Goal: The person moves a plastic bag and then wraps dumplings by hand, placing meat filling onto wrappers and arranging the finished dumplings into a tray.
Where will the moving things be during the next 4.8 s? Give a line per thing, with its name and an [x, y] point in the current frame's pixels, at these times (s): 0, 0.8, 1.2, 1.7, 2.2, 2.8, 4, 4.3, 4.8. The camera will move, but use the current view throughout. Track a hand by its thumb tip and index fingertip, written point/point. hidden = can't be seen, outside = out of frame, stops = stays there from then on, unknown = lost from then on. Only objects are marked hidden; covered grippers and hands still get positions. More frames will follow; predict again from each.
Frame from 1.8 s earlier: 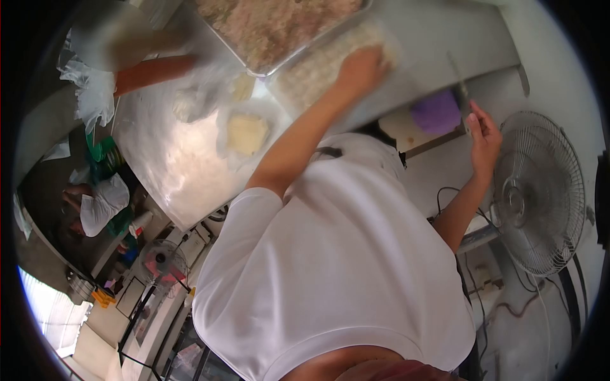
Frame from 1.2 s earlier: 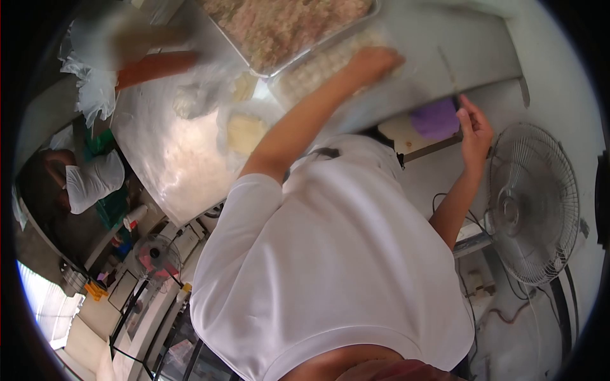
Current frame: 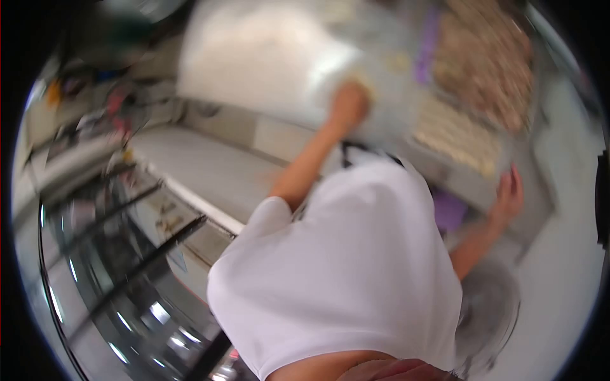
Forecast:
metal knife with dark handle: [514, 154] [505, 114] [491, 109] [477, 99] [472, 98] [475, 107] [487, 124] [492, 132] [494, 139]
yellow dumpling wrapper: [358, 88] [379, 88] [391, 91] [392, 86] [401, 88] [428, 81] [458, 93] [474, 95] [457, 103]
left hand: [364, 102]/[360, 98] [369, 66]/[386, 67] [390, 84]/[396, 77] [385, 69]/[394, 68] [393, 71]/[403, 68] [413, 62]/[428, 62] [442, 69]/[458, 74] [451, 91]/[466, 84] [458, 107]/[465, 97]
right hand: [507, 173]/[511, 164] [519, 127]/[516, 115] [510, 124]/[503, 108] [499, 115]/[492, 106] [493, 107]/[486, 99] [488, 120]/[482, 107] [503, 149]/[504, 138] [505, 157]/[508, 143] [514, 161]/[516, 148]

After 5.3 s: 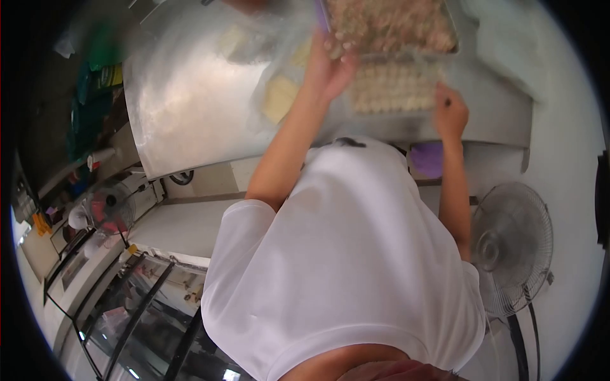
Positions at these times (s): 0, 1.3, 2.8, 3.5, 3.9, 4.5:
metal knife with dark handle: [438, 74] [488, 129] [383, 68] [262, 77] [278, 83] [409, 41]
yellow dumpling wrapper: [337, 46] [431, 95] hidden hidden hidden hidden
yellow dumpling wrapper: [279, 98] [279, 98] [280, 95] [274, 91] [247, 104] [285, 82]
left hand: [307, 24]/[324, 44] [431, 105]/[427, 96] [279, 106]/[278, 107] [276, 99]/[278, 99] [224, 110]/[229, 101] [287, 75]/[287, 74]
right hand: [436, 89]/[437, 81] [485, 146]/[487, 141] [398, 80]/[397, 66] [281, 96]/[284, 84] [297, 89]/[296, 79] [432, 43]/[423, 39]

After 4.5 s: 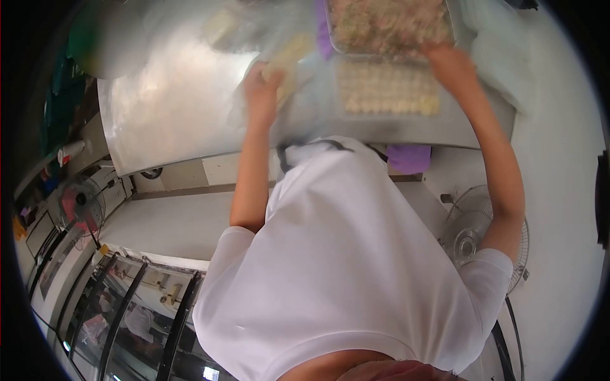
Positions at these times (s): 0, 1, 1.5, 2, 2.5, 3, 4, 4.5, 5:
metal knife with dark handle: [412, 48] [386, 41] [378, 59] [386, 72] [401, 70] [402, 84] [463, 110] [473, 132] [470, 141]
yellow dumpling wrapper: [275, 76] [310, 58] [345, 44] [361, 50] [361, 48] [363, 66] [352, 40] [392, 79] [410, 100]
left hand: [279, 69]/[278, 68] [297, 53]/[307, 44] [324, 36]/[340, 29] [340, 40]/[360, 36] [347, 53]/[364, 38] [378, 79]/[377, 58] [313, 8]/[338, 44] [403, 101]/[399, 89] [409, 107]/[404, 100]
right hand: [435, 53]/[427, 48] [407, 42]/[400, 39] [406, 74]/[394, 59] [422, 93]/[408, 78] [430, 93]/[422, 78] [433, 104]/[422, 89] [476, 130]/[476, 115] [474, 158]/[478, 147] [470, 165]/[474, 155]

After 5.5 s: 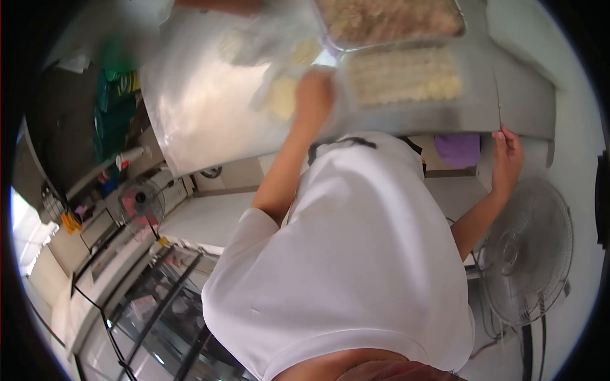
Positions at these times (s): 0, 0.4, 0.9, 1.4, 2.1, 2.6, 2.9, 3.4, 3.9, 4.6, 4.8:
metal knife with dark handle: [498, 103] [464, 70] [458, 29] [420, 22] [403, 26] [406, 39] [383, 47] [383, 56] [371, 63] [463, 76] [472, 88]
yellow dumpling wrapper: [282, 97] [290, 88] [250, 94] [293, 81] [299, 79] [311, 75] [345, 47] [344, 40] [331, 56] [296, 47] [344, 58]
left hand: [330, 78]/[329, 69] [295, 94]/[288, 94] [235, 93]/[235, 87] [280, 84]/[283, 68] [283, 74]/[296, 63] [299, 71]/[309, 62] [324, 41]/[339, 30] [325, 29]/[349, 22] [351, 69]/[341, 51] [261, 32]/[281, 51] [334, 29]/[344, 53]
right hand: [499, 130]/[499, 122] [472, 86]/[471, 80] [471, 54]/[461, 45] [442, 23]/[438, 23] [421, 20]/[422, 23] [426, 35]/[423, 33] [404, 58]/[393, 48] [422, 77]/[402, 62] [413, 74]/[388, 61] [483, 94]/[479, 78] [489, 113]/[488, 98]

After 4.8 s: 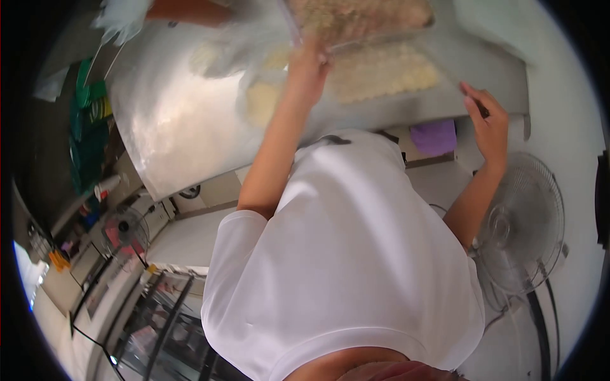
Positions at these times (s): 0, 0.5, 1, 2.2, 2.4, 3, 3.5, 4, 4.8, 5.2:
metal knife with dark handle: [448, 74] [463, 96] [461, 89] [407, 55] [378, 56] [287, 71] [241, 87] [252, 81] [377, 29] [362, 28]
yellow dumpling wrapper: [321, 57] [363, 69] [391, 80] hidden hidden hidden hidden hidden hidden hidden
yellow dumpling wrapper: [262, 103] [262, 103] [262, 103] [260, 94] [264, 93] [262, 94] [254, 102] [233, 115] [250, 98] [260, 96]
left hand: [309, 30]/[321, 52] [399, 85]/[388, 75] [395, 85]/[387, 80] [268, 95]/[261, 98] [271, 93]/[265, 96] [268, 96]/[265, 99] [257, 103]/[256, 103] [219, 122]/[222, 112] [247, 94]/[246, 82] [247, 99]/[248, 82]
right hand: [467, 96]/[465, 81] [475, 121]/[477, 108] [474, 115]/[475, 102] [420, 72]/[417, 57] [396, 72]/[391, 57] [301, 82]/[296, 74] [260, 100]/[259, 85] [265, 93]/[266, 80] [397, 21]/[380, 15] [388, 18]/[384, 18]

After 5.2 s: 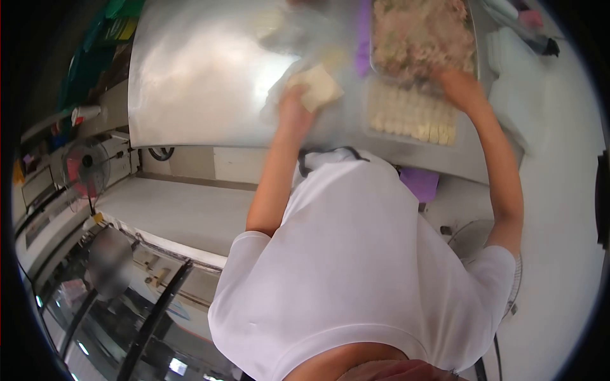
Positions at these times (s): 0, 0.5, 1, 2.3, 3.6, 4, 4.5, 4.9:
metal knife with dark handle: [424, 76] [438, 81] [435, 87] [450, 80] [442, 63] [434, 69] [421, 81] [423, 93]
yellow dumpling wrapper: [317, 87] [342, 89] [397, 56] [400, 51] [384, 67] [362, 69] [400, 59] [403, 67]
left hand: [304, 83]/[308, 68] [338, 77]/[343, 74] [401, 45]/[418, 46] [391, 39]/[402, 32] [373, 53]/[383, 49] [349, 57]/[361, 52] [388, 46]/[404, 43] [387, 52]/[406, 50]
right hand: [449, 80]/[445, 77] [455, 86]/[447, 82] [459, 114]/[451, 102] [448, 102]/[449, 89] [459, 85]/[458, 73] [451, 82]/[445, 75] [436, 107]/[432, 94] [443, 122]/[437, 108]

